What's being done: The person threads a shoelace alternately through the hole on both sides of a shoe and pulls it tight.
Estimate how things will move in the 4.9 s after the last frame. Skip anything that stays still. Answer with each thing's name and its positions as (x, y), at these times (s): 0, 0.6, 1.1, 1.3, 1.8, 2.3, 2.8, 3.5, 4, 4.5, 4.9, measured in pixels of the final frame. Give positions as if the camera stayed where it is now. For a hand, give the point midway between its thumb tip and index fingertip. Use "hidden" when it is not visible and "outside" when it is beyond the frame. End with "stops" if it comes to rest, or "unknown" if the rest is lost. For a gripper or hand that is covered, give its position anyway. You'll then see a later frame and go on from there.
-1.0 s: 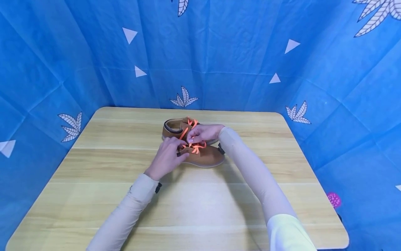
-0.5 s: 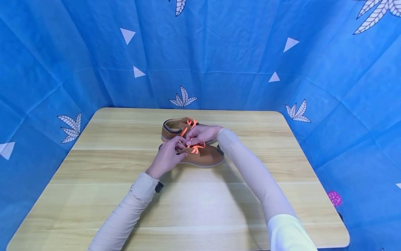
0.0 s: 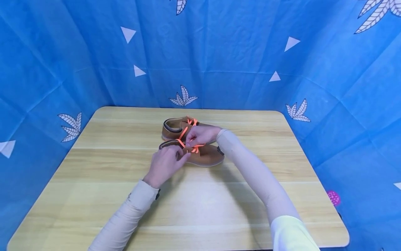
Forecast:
orange shoelace: (194, 148) (193, 147) (192, 146) (191, 147) (188, 150) stops
left hand: (183, 157) (183, 158) (181, 163) (178, 172) (169, 190) (161, 198) (151, 204) (172, 172) (186, 160) stops
right hand: (185, 149) (195, 144) (205, 155) (205, 154) (205, 154) (205, 154) (205, 154) (196, 137) (185, 150) (188, 148) (184, 143)

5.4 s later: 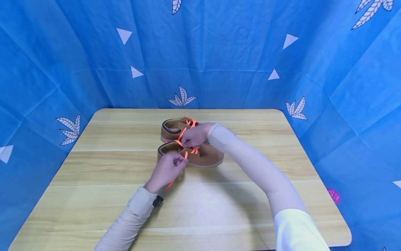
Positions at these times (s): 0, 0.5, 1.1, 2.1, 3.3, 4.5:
left hand: (183, 164) (183, 164) (181, 168) (181, 158) (179, 172) (167, 177)
right hand: (186, 147) (188, 148) (185, 149) (187, 150) (206, 150) (189, 139)

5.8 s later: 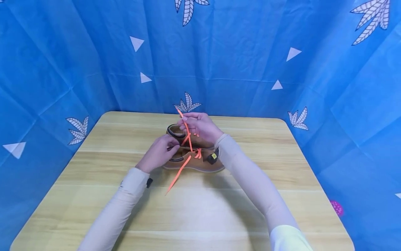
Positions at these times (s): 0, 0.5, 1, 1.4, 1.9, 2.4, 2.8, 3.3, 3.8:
left hand: (176, 147) (188, 149) (188, 147) (188, 146) (188, 147) (188, 147) (189, 145) (189, 140) (175, 118)
right hand: (179, 118) (184, 114) (194, 140) (192, 153) (192, 152) (191, 151) (190, 151) (205, 151) (206, 158)

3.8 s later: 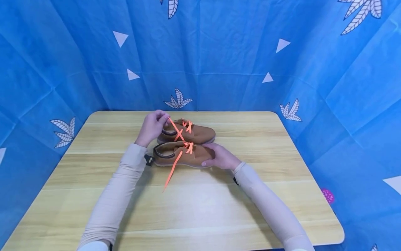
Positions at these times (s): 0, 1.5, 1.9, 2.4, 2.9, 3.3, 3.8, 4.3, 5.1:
left hand: (165, 116) (173, 138) (181, 145) (180, 144) (180, 143) (177, 141) (177, 139) (165, 136) (157, 157)
right hand: (199, 154) (195, 147) (184, 149) (184, 153) (181, 149) (182, 149) (184, 141) (176, 144) (198, 143)

